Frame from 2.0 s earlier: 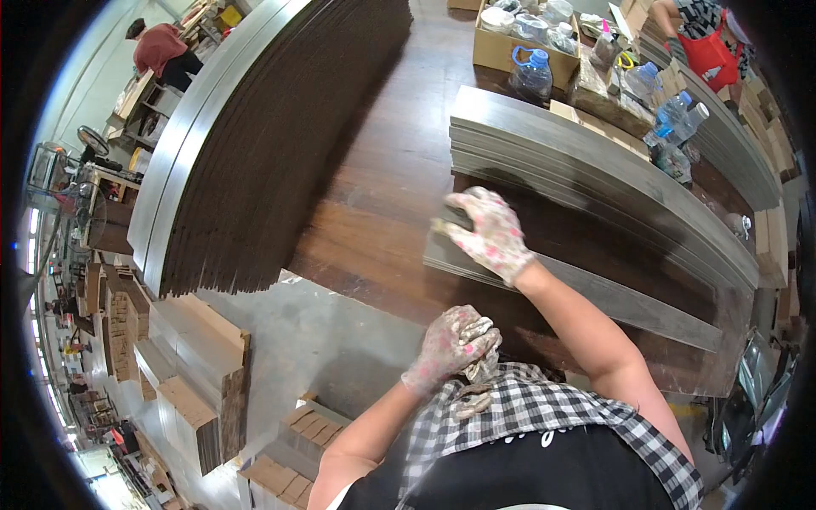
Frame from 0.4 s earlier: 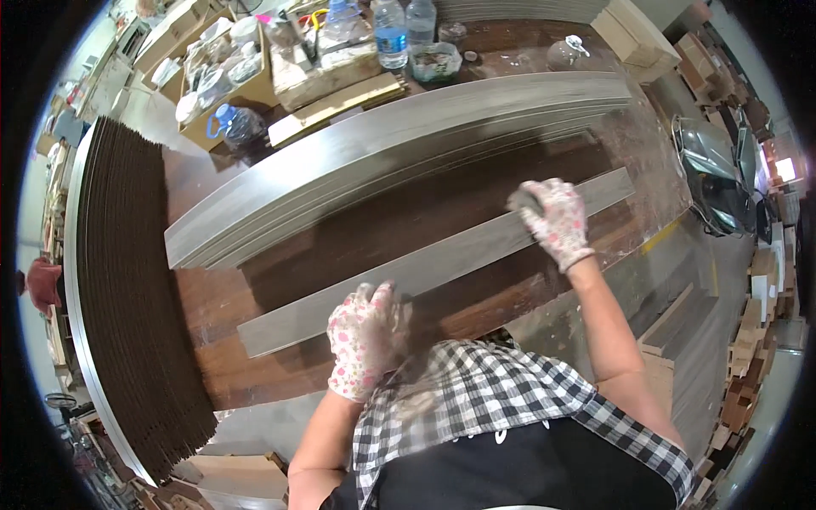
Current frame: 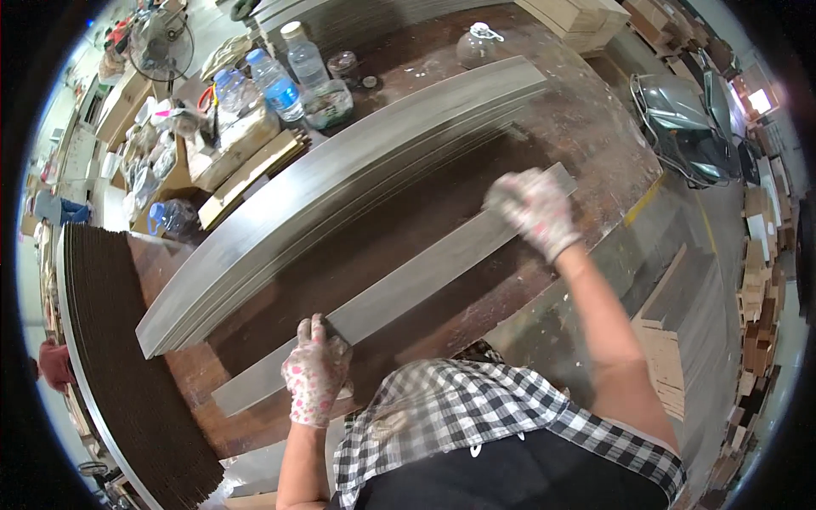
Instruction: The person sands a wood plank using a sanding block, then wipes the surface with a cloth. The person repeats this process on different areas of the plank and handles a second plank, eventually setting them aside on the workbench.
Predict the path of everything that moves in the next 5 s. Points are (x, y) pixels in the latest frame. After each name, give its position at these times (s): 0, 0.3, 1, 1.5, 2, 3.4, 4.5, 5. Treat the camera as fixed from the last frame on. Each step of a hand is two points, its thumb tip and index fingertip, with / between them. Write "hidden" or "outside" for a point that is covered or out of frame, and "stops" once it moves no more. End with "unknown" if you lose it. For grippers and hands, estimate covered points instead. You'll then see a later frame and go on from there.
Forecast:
dark sanding block: (500, 199) (554, 162) (210, 384) (273, 388) (368, 336) (432, 306) (469, 186) (485, 169)
crumpled stained cloth: (338, 358) (336, 358) (306, 444) (288, 443) (280, 434) (378, 371) (233, 381) (205, 416)
long gray wood plank: (411, 283) (404, 284) (391, 280) stops
left hand: (342, 349)/(317, 314) (343, 350)/(316, 313) (303, 430)/(288, 418) (287, 436)/(274, 425) (282, 428)/(270, 416) (354, 355)/(355, 341) (246, 371)/(228, 357) (207, 400)/(197, 388)
right hand: (492, 205)/(500, 192) (548, 162)/(560, 149) (219, 392)/(204, 377) (285, 392)/(261, 386) (364, 344)/(349, 328) (442, 317)/(437, 292) (471, 185)/(490, 158) (488, 169)/(508, 143)

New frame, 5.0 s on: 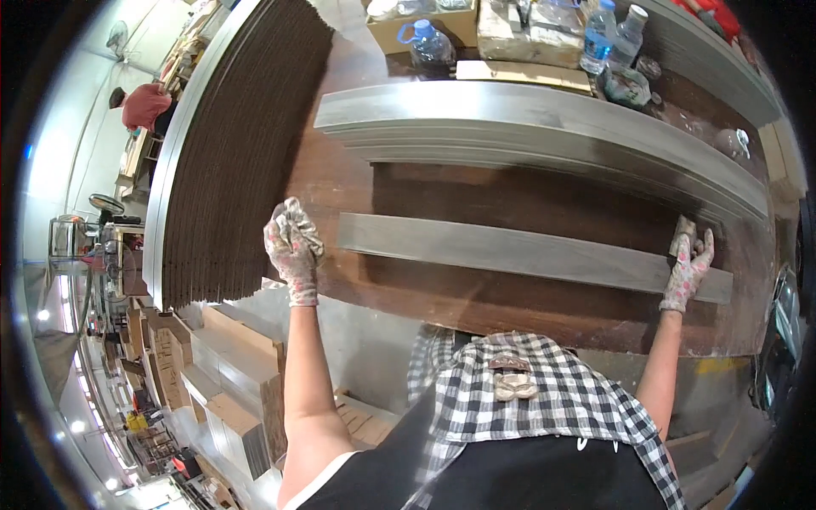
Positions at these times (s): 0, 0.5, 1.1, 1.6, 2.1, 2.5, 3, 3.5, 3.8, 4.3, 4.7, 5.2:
dark sanding block: (683, 237) (681, 237) (542, 202) (346, 202) (373, 179) (570, 211) (570, 209) (662, 247) (640, 233) (748, 294) (722, 292) (718, 255)
crumpled stained cloth: (297, 227) (327, 247) (496, 237) (495, 265) (472, 262) (360, 211) (516, 241) (633, 270) (623, 268) (724, 296) (693, 298) (697, 276)
long gray wood plank: (542, 255) (542, 255) (542, 255) (542, 255) (542, 255) (542, 255) (542, 255) (545, 248) (554, 255) (585, 252) (580, 259) (578, 266)
left hand: (315, 214)/(313, 198) (328, 240)/(324, 224) (517, 285)/(526, 253) (532, 275)/(539, 259) (509, 274)/(516, 241) (366, 218)/(366, 204) (513, 245)/(495, 197) (437, 204)/(441, 191) (516, 264)/(524, 213) (527, 265)/(545, 221) (530, 285)/(557, 233) (532, 287)/(557, 237)
right hand: (687, 239)/(708, 234) (682, 239)/(704, 233) (547, 219)/(550, 179) (343, 219)/(342, 197) (391, 188)/(378, 154) (572, 214)/(596, 190) (570, 220)/(602, 195) (651, 248)/(688, 240) (647, 240)/(659, 232) (749, 291)/(763, 301) (717, 292)/(736, 285) (708, 250)/(726, 238)

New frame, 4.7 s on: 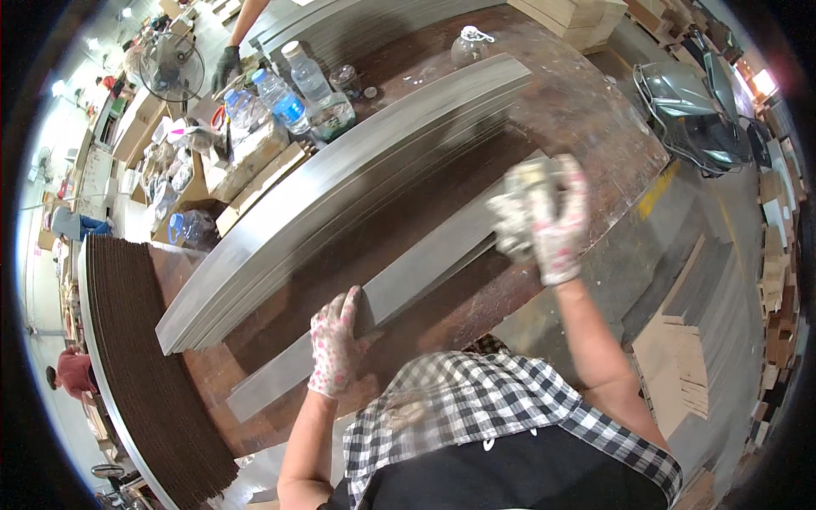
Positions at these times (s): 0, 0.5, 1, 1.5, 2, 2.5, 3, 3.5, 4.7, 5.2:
dark sanding block: (537, 182) (515, 151) (420, 227) (355, 296) (239, 377) (341, 291) (418, 243) (557, 142) (485, 185) (368, 300)
crumpled stained cloth: (513, 219) (512, 189) (395, 295) (261, 428) (336, 419) (342, 408) (372, 395) (374, 382) (373, 380) (381, 379)
left hand: (377, 338)/(355, 291) (382, 338)/(359, 292) (395, 329)/(383, 298) (256, 442)/(250, 443) (334, 409)/(316, 402) (336, 396)/(326, 383) (366, 382)/(358, 359) (361, 377)/(356, 353) (365, 374)/(356, 367) (370, 375)/(361, 362)
right hand: (529, 190)/(550, 158) (501, 159)/(510, 131) (422, 232)/(435, 199) (365, 302)/(340, 281) (242, 384)/(230, 362) (349, 304)/(329, 279) (421, 259)/(406, 234) (549, 149)/(545, 128) (486, 192)/(491, 161) (386, 308)/(362, 284)

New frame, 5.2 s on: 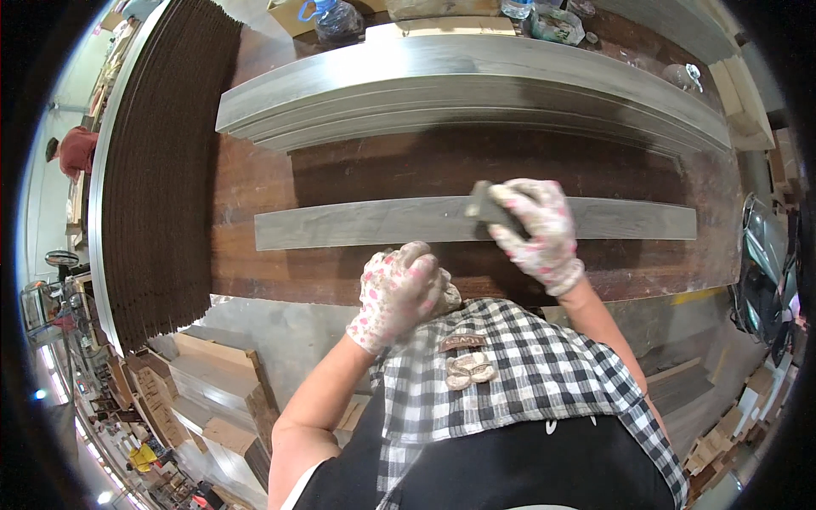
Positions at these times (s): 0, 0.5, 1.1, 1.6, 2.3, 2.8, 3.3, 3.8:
dark sanding block: (491, 208) (485, 210) (500, 201) (473, 240) (538, 179) (528, 180) (508, 195) (670, 205)
crumpled stained cloth: (441, 293) (452, 291) (454, 287) (458, 288) (477, 238) (450, 245) (445, 255) (389, 255)
left hand: (432, 283)/(433, 264) (442, 273)/(440, 259) (442, 272)/(441, 256) (447, 272)/(444, 259) (490, 231)/(480, 202) (422, 206)/(438, 177) (447, 233)/(453, 190) (401, 239)/(403, 184)
right hand: (500, 227)/(500, 190) (485, 224)/(471, 193) (500, 220)/(494, 183) (482, 242)/(472, 212) (539, 186)/(553, 159) (532, 187)/(547, 158) (510, 209)/(512, 180) (669, 208)/(678, 196)

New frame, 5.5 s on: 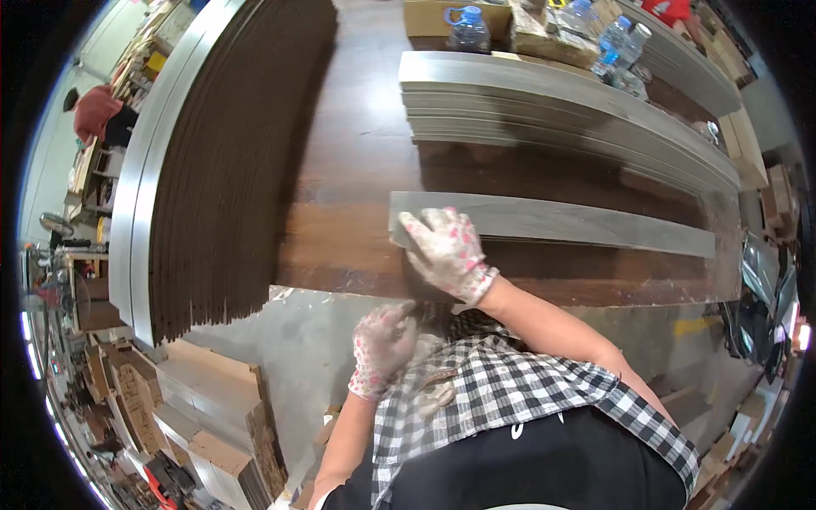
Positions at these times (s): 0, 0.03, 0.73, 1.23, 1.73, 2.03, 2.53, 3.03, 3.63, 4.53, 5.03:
dark sanding block: (407, 232) (419, 232) (661, 259) (548, 205) (570, 204) (508, 201) (600, 226) (651, 225) (695, 220) (530, 207) (525, 216)
crumpled stained cloth: (421, 344) (420, 341) (436, 320) (348, 250) (320, 249) (435, 235) (579, 228) (636, 227) (657, 219) (488, 238) (487, 247)
long gray wood plank: (561, 222) (561, 222) (561, 222) (561, 222) (561, 222) (561, 222) (472, 253) (518, 247) (385, 199) (216, 180) (224, 168)
left hand: (414, 320)/(414, 304) (412, 316)/(413, 301) (432, 291)/(443, 270) (350, 250)/(335, 224) (350, 248)/(332, 222) (418, 242)/(396, 203) (357, 240)/(358, 237) (416, 282)/(421, 231) (337, 286)/(292, 237) (235, 199)/(211, 201) (240, 189)/(220, 185)
right hand: (416, 249)/(409, 213) (430, 250)/(424, 213) (652, 253)/(668, 245) (546, 206)/(563, 190) (570, 203)/(582, 186) (498, 214)/(523, 187) (590, 229)/(622, 214) (647, 225)/(657, 215) (676, 238)/(709, 223) (529, 219)/(568, 192) (523, 228)/(562, 202)

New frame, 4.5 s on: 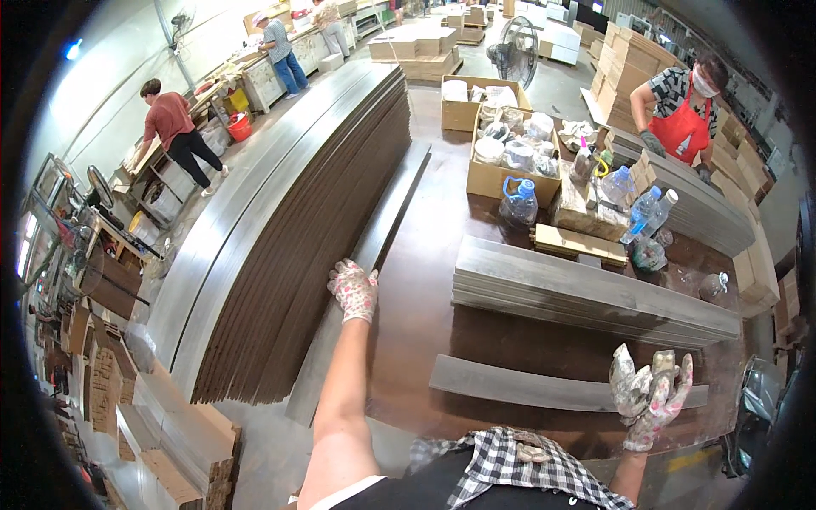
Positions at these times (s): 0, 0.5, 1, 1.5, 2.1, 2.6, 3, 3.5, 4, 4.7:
dark sanding block: (663, 367) (653, 371) (646, 375) (602, 347) (565, 358) (534, 359) (462, 351) (518, 363) (597, 378) (632, 387)
crumpled stained cloth: (630, 385) (622, 390) (614, 397) (510, 426) (345, 414) (358, 458) (435, 462) (433, 443) (481, 424) (535, 406)
long gray wood plank: (370, 249) (374, 236) (360, 295) (360, 295) (348, 292) (354, 277) stops
left hand: (375, 273)/(345, 263) (379, 263)/(355, 248) (416, 271)/(407, 246) (484, 414)/(489, 399) (306, 393)/(311, 388) (322, 423)/(331, 420) (431, 438)/(435, 434) (441, 440)/(445, 428) (489, 429)/(496, 413) (539, 411)/(551, 371)
right hand: (666, 378)/(684, 358) (656, 381)/(674, 363) (648, 382)/(661, 361) (610, 355)/(615, 332) (570, 361)/(578, 335) (537, 370)/(541, 343) (470, 357)/(470, 333) (519, 369)/(520, 344) (585, 380)/(596, 367) (636, 389)/(643, 376)

